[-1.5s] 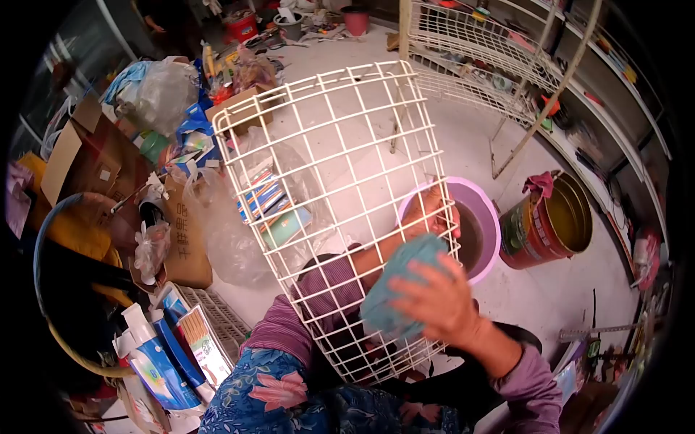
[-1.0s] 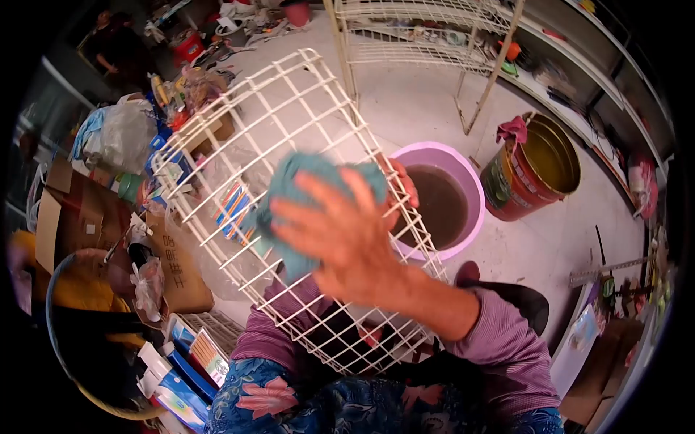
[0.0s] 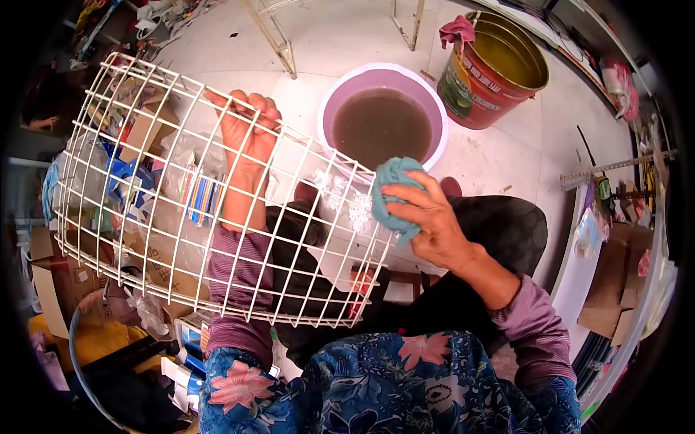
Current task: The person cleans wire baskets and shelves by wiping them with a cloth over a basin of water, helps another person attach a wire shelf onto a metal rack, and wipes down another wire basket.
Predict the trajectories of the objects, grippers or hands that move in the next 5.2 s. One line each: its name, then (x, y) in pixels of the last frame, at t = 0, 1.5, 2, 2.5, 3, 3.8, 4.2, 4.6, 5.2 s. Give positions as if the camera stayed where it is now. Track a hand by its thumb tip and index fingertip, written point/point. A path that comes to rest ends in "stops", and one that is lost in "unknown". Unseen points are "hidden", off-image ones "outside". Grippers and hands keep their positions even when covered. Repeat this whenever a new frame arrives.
white wire basket: (217, 195) (234, 200) (244, 203) (239, 197) (226, 188) (384, 88) (446, 121) (511, 79) (547, 79)
teal cloth: (397, 199) (267, 327) (293, 239) (243, 173) (368, 272) (490, 256) (510, 240) (569, 186) (570, 147)
left hand: (206, 96)/(242, 110) (172, 115)/(200, 117) (187, 113)/(219, 115) (210, 113)/(238, 118) (198, 98)/(223, 94) (336, 29)/(328, 46) (443, 30)/(413, 12) (476, 58)/(464, 41) (467, 33)/(449, 18)
right hand: (423, 225)/(391, 207) (294, 337)/(276, 333) (308, 287)/(286, 226) (243, 233)/(240, 211) (359, 320)/(380, 273) (467, 256)/(498, 206) (535, 210)/(533, 179) (588, 144)/(583, 119) (592, 127)/(591, 116)

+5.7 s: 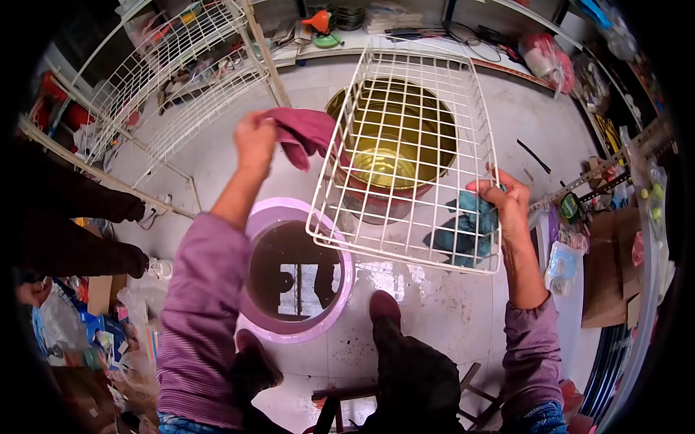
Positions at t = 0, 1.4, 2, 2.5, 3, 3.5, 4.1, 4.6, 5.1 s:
white wire basket: (410, 163) (393, 135) stops
teal cloth: (467, 228) (532, 270) outside (231, 355) (204, 295) (186, 281) (188, 268) stops
pink cloth: (304, 132) (214, 339) (273, 423) (262, 377) (204, 290) (189, 284) (191, 278) stops
cream metal rack with wire shelves: (168, 71) (168, 71) (168, 71) (168, 71) (168, 71) (168, 71) (158, 74) (153, 76) (147, 84)
left hand: (269, 121)/(271, 116) (180, 337)/(189, 318) outside/(269, 426) (236, 352)/(218, 326) (213, 300)/(198, 274) (193, 288)/(184, 267) (195, 276)/(187, 258) stops
right hand: (484, 191)/(483, 167) (556, 216)/(548, 198) outside/(255, 432) (161, 268)/(179, 221) (163, 79)/(186, 83) (158, 58)/(177, 71) (165, 66)/(173, 70) (168, 69)/(178, 68) (173, 71)/(183, 70)

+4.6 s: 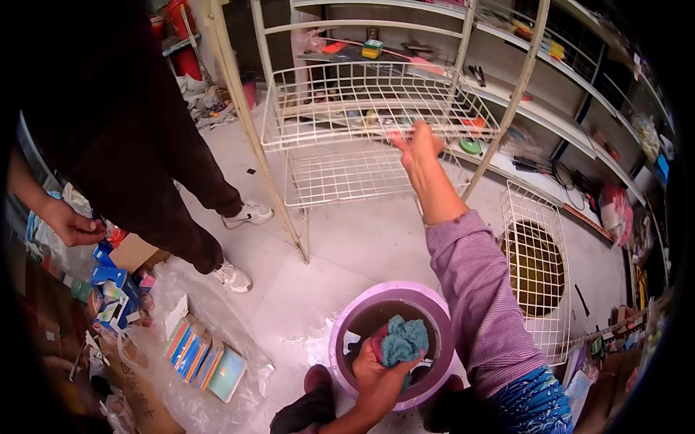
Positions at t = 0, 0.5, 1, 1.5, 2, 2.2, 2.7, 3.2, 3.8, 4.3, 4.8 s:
teal cloth: (404, 341) (407, 345) (410, 345) (406, 363) (424, 397) (444, 418) (466, 430) outside outside stops
pink cloth: (379, 343) (380, 347) (384, 346) (373, 366) (403, 424) outside outside outside outside stops
cream metal rack with wire shelves: (375, 106) (373, 113) (364, 131) (356, 181) stops
left hand: (421, 353)/(396, 329) (424, 355)/(398, 332) (427, 355)/(402, 332) (416, 356)/(401, 337) (423, 386)/(423, 361) (454, 425)/(444, 395) unknown
right hand: (412, 121)/(412, 124) (421, 129)/(420, 131) (420, 140)/(417, 142) (431, 196)/(417, 201) (413, 415)/(416, 370) (436, 416)/(443, 395) (461, 432)/(469, 416) outside/(471, 419) outside/(480, 421) stops

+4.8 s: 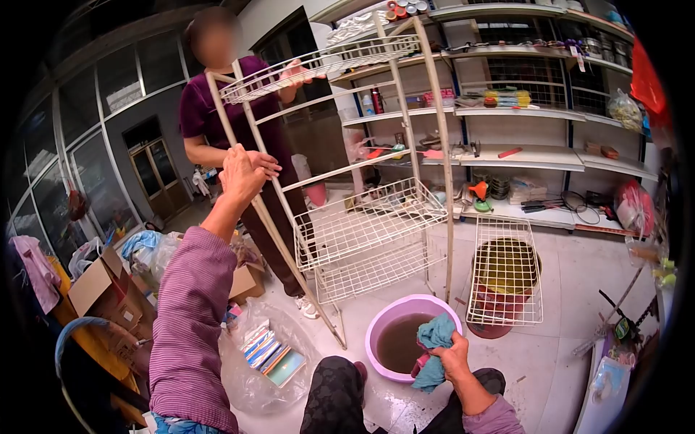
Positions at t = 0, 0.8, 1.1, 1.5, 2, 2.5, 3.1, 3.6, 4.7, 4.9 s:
teal cloth: (434, 349) (433, 348) (433, 348) (433, 349) (435, 348) (438, 348) (450, 345) (479, 338) (488, 341) (486, 342)
pink cloth: (420, 362) (419, 362) (418, 362) (418, 361) (421, 360) (423, 357) (432, 354) (465, 336) (471, 338) (471, 340)
white wire basket: (320, 65) (320, 65) (320, 65) (320, 65) (320, 65) (320, 65) (294, 52) (270, 146) (370, 349) (371, 356)
left hand: (258, 170)/(240, 148) (254, 180)/(239, 165) (256, 186)/(242, 173) (259, 185)/(245, 174) (259, 145)/(244, 156) (224, 89)/(231, 105) (224, 63)/(239, 62) (197, 155)/(197, 141) (330, 325)/(341, 317) (347, 327)/(355, 323)
right hand: (430, 351)/(434, 330) (430, 351)/(434, 329) (429, 350)/(433, 329) (430, 350)/(434, 330) (431, 349)/(436, 330) (434, 347)/(439, 329) (448, 345)/(455, 324) (480, 332)/(489, 317) (496, 324)/(494, 316) (493, 326)/(491, 318)

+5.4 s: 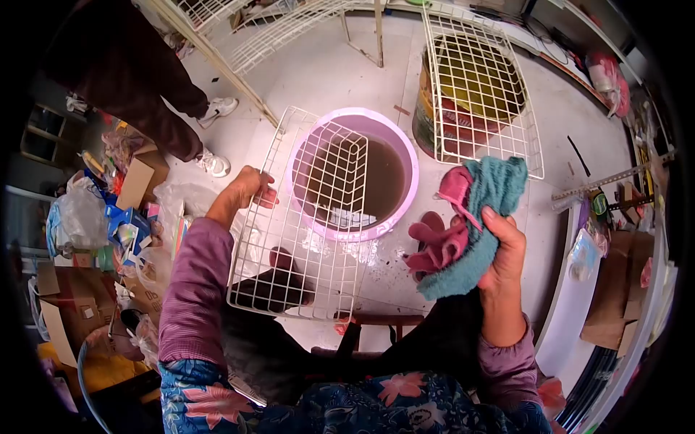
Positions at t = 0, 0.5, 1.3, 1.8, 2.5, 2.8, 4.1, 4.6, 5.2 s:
teal cloth: (481, 226) (466, 204) (423, 204) (358, 209) (528, 123) (511, 63) (352, 183) (388, 178) (382, 155)
pink cloth: (443, 230) (445, 244) (410, 220) (436, 214) (480, 204) (508, 131) (493, 101) stops
white wire basket: (302, 217) (318, 198) (321, 182) (314, 187) (314, 187) (314, 187) (314, 187) (314, 187) (322, 199)
left hand: (266, 187)/(272, 182) (286, 165)/(293, 161) (304, 163)/(304, 139) (352, 215)/(367, 208) (517, 77)/(518, 77) (494, 41)/(493, 48) (454, 212)/(461, 190) (442, 261)/(447, 227) (243, 219)/(244, 222)
right hand: (485, 213)/(470, 196) (465, 202)/(458, 178) (423, 192)/(417, 177) (365, 202)/(373, 174) (567, 117)/(563, 87) (539, 41)/(531, 38) (420, 156)/(407, 152) (408, 169)/(393, 162) (399, 125)/(385, 119)

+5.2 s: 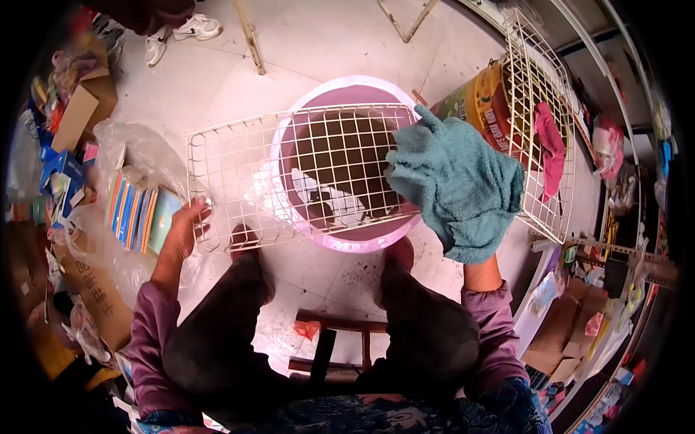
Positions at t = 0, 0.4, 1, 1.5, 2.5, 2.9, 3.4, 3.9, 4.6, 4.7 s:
teal cloth: (456, 182) (431, 179) (337, 164) (336, 170) (299, 168) (301, 163) (297, 134) (278, 145) (298, 183) (274, 181)
white wire basket: (302, 177) (284, 190) (273, 201) (254, 201) (262, 199) (259, 195) (253, 195) (264, 192) (262, 193) (269, 182)
left hand: (202, 198)/(201, 197) (186, 205)/(201, 208) (213, 249)/(208, 228) (215, 242)/(211, 220) (226, 242)/(217, 216) (232, 239)/(222, 212) (235, 239)/(219, 212) (218, 203)/(226, 210) (207, 191)/(223, 205) (240, 193)/(233, 198)
right hand: (498, 160)/(473, 136) (459, 139)/(436, 120) (303, 173)/(302, 163) (321, 165)/(325, 148) (261, 179)/(260, 159) (303, 173)/(300, 155) (312, 163)/(304, 149) (274, 135)/(261, 147) (302, 222)/(294, 219) (273, 230)/(267, 218)

